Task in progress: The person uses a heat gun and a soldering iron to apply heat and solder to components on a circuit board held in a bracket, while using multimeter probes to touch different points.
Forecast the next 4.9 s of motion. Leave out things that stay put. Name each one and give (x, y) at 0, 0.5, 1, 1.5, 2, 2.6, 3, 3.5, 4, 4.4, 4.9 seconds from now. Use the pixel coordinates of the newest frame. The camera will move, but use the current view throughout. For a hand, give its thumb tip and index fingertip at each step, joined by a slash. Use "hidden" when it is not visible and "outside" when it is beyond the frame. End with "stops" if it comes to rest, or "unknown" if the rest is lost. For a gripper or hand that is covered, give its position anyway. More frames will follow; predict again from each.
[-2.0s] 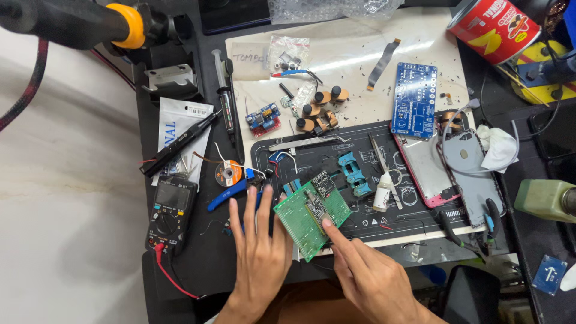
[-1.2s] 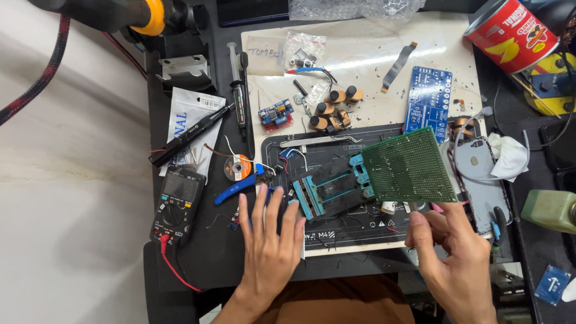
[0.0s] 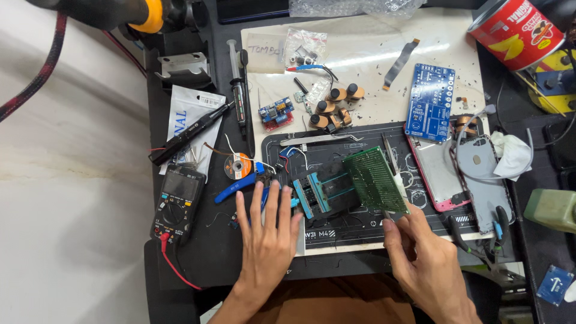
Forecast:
green perforated circuit board: (375, 180) (372, 182) (363, 179) (370, 181) (371, 182) (364, 184) (384, 164) (378, 169) (365, 174) stops
black and orange heat gun: (104, 11) (104, 11) (104, 11) (104, 11) (104, 11) outside (14, 58) (186, 147) (221, 149) (274, 123) (295, 134)
flat metal tweezers: (387, 217) (387, 216) (383, 210) (384, 212) (384, 214) (385, 216) (394, 200) (388, 203) (376, 207) (374, 230) (372, 225)
left hand: (298, 215)/(284, 191) (299, 219)/(288, 193) (252, 183)/(231, 155) (297, 153)/(297, 137) (194, 67)/(114, 57) outside (16, 110)/outside (145, 156)/(167, 101) (226, 154)/(217, 109) (296, 142)/(278, 84) (315, 154)/(301, 96)
right hand: (388, 226)/(397, 197) (387, 224)/(396, 193) (384, 218)/(395, 213) (385, 222)/(397, 213) (383, 225)/(397, 208) (380, 226)/(390, 211) (392, 208)/(394, 201) (383, 211)/(386, 198) (377, 214)/(371, 206) (371, 227)/(366, 202) (364, 233)/(377, 208)

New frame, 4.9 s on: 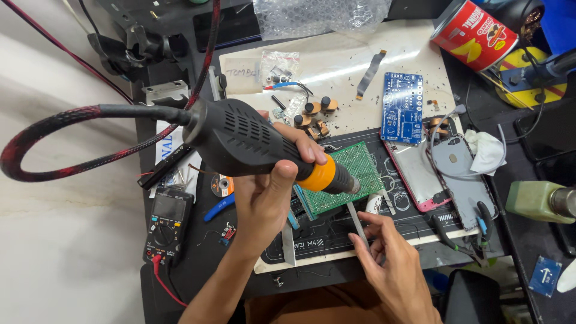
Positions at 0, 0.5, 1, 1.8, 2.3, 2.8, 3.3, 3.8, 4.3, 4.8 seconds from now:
black and orange heat gun: (265, 148) (261, 147) (251, 151) (222, 166) (178, 225) (164, 236) (229, 206) (238, 192) (222, 195) (201, 195)
flat metal tweezers: (360, 230) (361, 232) (358, 227) (369, 229) (369, 229) (369, 229) (369, 229) (355, 224) (362, 215) (362, 215)
left hand: (287, 165)/(272, 114) (288, 163)/(270, 114) (278, 161)/(266, 119) (249, 167)/(229, 116) (225, 184)/(187, 144) (218, 184)/(175, 140) (265, 174)/(241, 144) (274, 170)/(250, 141) (264, 170)/(235, 140) (243, 156)/(204, 118)
right hand: (353, 239)/(363, 213) (353, 238)/(364, 214) (354, 232)/(363, 216) (361, 237)/(371, 208) (461, 184)/(475, 185) (536, 118)/(553, 120) (368, 226)/(381, 211) (352, 231)/(373, 217) outside unknown

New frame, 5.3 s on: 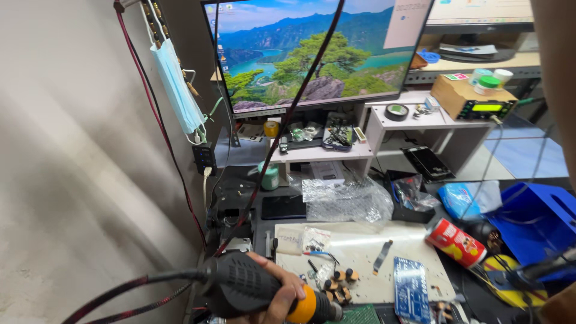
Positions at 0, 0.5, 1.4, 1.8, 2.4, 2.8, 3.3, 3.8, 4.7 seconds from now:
green perforated circuit board: (358, 316) (358, 316) (358, 316) (358, 316) (358, 316) (351, 320) (353, 320) outside outside
black and orange heat gun: (265, 292) (269, 299) (307, 281) (307, 283) (307, 283) (298, 281) (297, 283) (295, 285) (301, 283)
left hand: (289, 282)/(264, 258) (295, 295)/(272, 271) (326, 286)/(314, 262) (330, 288)/(316, 265) (329, 289)/(315, 264) (322, 284)/(306, 266) (319, 285)/(303, 266) (318, 289)/(303, 270) (315, 288)/(306, 266)
right hand: (252, 269)/(255, 263) (258, 275)/(260, 270) outside outside outside outside outside outside outside

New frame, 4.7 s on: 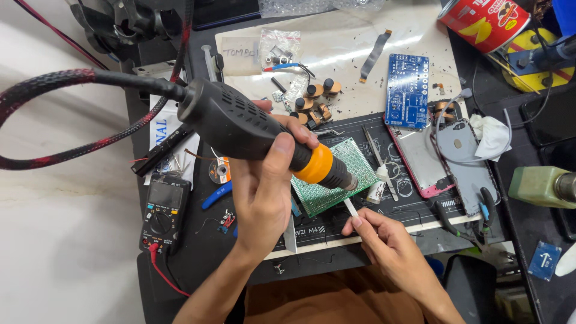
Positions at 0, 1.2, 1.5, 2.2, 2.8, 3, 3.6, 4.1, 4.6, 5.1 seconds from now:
black and orange heat gun: (261, 135) (255, 132) (262, 138) (266, 139) (258, 137) (257, 132) (248, 131) (224, 126) (210, 126) (218, 130)
flat metal tweezers: (356, 219) (355, 219) (356, 219) (355, 219) (356, 220) (356, 220) (356, 222) (355, 212) (362, 195) (359, 187)
left hand: (283, 141)/(268, 107) (281, 141)/(265, 106) (285, 147)/(271, 114) (286, 148)/(272, 112) (279, 145)/(266, 113) (277, 140)/(262, 108) (267, 138)/(250, 106) (243, 132)/(225, 97) (231, 132)/(211, 97) (238, 138)/(218, 103)
right hand: (358, 221)/(347, 236) (360, 219)/(352, 241) (360, 217)/(353, 241) (360, 217)/(355, 241) (361, 217)/(357, 242) (361, 217)/(357, 242) (361, 220)/(357, 245) (361, 218)/(357, 241) (367, 197)/(366, 219) (362, 192)/(367, 214)

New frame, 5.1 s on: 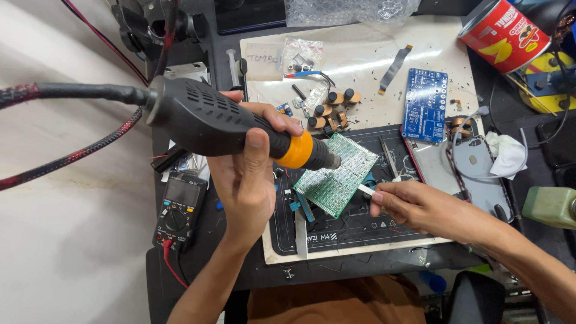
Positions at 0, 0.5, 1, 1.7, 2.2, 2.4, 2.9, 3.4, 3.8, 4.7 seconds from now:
black and orange heat gun: (239, 126) (266, 131) (265, 130) (268, 132) (264, 131) (264, 132) (265, 131) (269, 133) (258, 134) (254, 134)
left hand: (258, 134)/(240, 101) (287, 135)/(270, 104) (281, 134)/(267, 105) (283, 136)/(268, 105) (279, 136)/(265, 106) (280, 137)/(266, 106) (280, 137)/(266, 106) (284, 137)/(271, 107) (270, 138)/(265, 108) (265, 139)/(261, 108)

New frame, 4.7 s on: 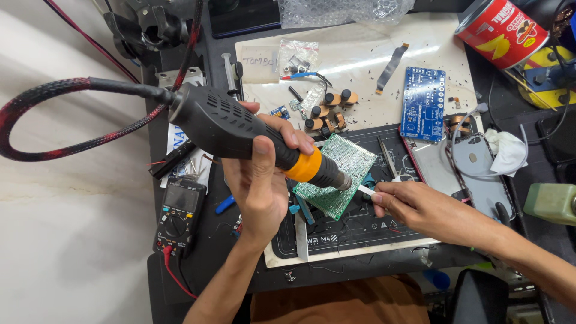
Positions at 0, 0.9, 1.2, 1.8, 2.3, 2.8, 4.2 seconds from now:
black and orange heat gun: (250, 137) (241, 135) (238, 135) (238, 134) (237, 133) (232, 133) (229, 132)
left hand: (260, 141)/(256, 110) (247, 140)/(247, 109) (247, 140)/(244, 108) unknown

